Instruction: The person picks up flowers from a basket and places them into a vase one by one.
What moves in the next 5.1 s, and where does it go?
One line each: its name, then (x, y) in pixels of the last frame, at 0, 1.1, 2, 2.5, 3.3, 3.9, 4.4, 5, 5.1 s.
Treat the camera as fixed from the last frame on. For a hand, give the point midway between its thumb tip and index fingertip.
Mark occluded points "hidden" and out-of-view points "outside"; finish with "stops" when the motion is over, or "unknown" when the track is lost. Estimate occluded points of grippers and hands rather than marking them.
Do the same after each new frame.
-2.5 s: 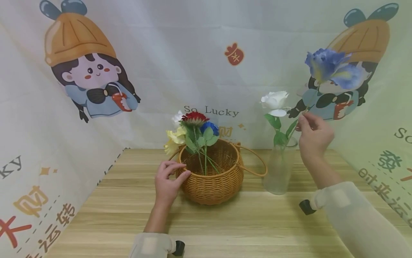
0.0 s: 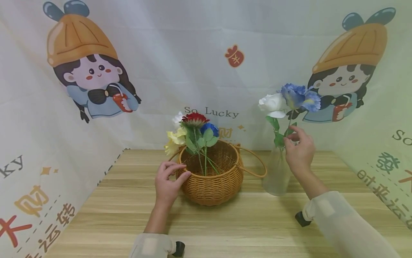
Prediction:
pale blue iris flower: (298, 100) (302, 123) stops
right hand: (278, 132) (278, 134) (268, 141) (257, 146) (230, 150) (215, 145) (206, 140) (197, 145) (196, 147)

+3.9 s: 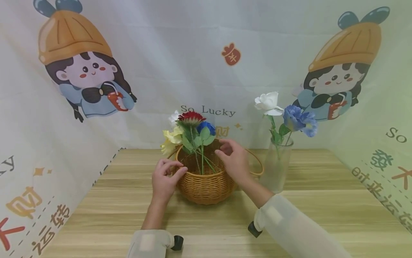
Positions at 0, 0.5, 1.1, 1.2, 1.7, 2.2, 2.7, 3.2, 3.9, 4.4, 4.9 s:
red gerbera flower: (191, 119) (191, 119) (191, 119) (191, 119) (191, 119) (191, 118) (190, 117) (185, 115) (188, 105) (201, 93) (222, 84)
right hand: (212, 144) (202, 139) (193, 144) (193, 146) (192, 151) (191, 152) (193, 155) (192, 157) (192, 150) (196, 141) (208, 134)

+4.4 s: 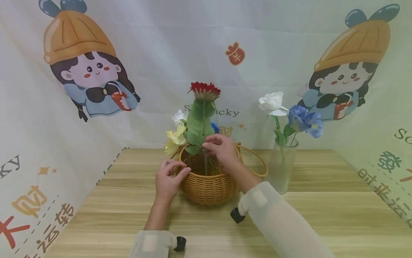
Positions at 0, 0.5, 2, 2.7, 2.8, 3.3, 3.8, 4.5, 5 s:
red gerbera flower: (205, 93) (226, 83) (276, 55) (300, 49) (304, 46) (315, 42) (324, 43) (308, 68) (300, 79)
right hand: (200, 141) (212, 134) (250, 116) (270, 113) (272, 112) (282, 105) (285, 106) (279, 122) (278, 129)

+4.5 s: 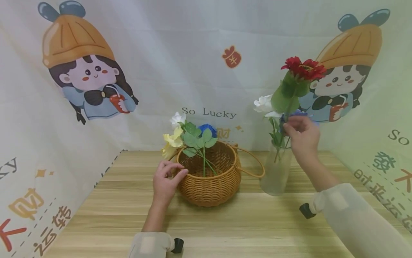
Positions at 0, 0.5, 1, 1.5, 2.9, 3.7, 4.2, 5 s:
red gerbera flower: (303, 71) (295, 81) (289, 88) (284, 93) (276, 103) stops
right hand: (275, 123) (275, 130) (274, 135) (273, 137) (269, 144) (243, 154) (227, 153) (211, 144)

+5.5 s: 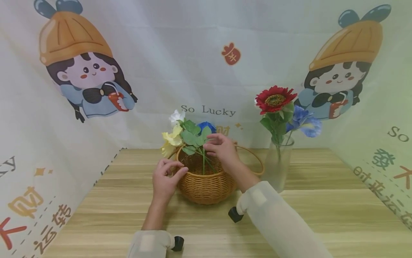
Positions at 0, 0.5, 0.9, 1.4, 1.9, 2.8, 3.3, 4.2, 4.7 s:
deep blue rose: (207, 128) (207, 128) (207, 128) (208, 128) (203, 126) (201, 122) (203, 118) (224, 98) (238, 89)
right hand: (201, 140) (197, 146) (196, 149) (195, 151) (195, 151) (193, 153) (194, 151) (208, 137) (218, 132)

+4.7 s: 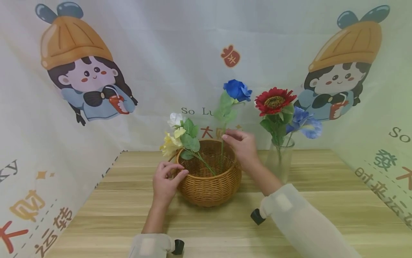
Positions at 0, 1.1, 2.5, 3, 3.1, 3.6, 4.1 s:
deep blue rose: (238, 91) (272, 78) (343, 70) (368, 61) (375, 62) (392, 77) (373, 97)
right hand: (218, 134) (241, 128) (288, 119) (299, 107) (301, 106) (308, 106) (302, 119)

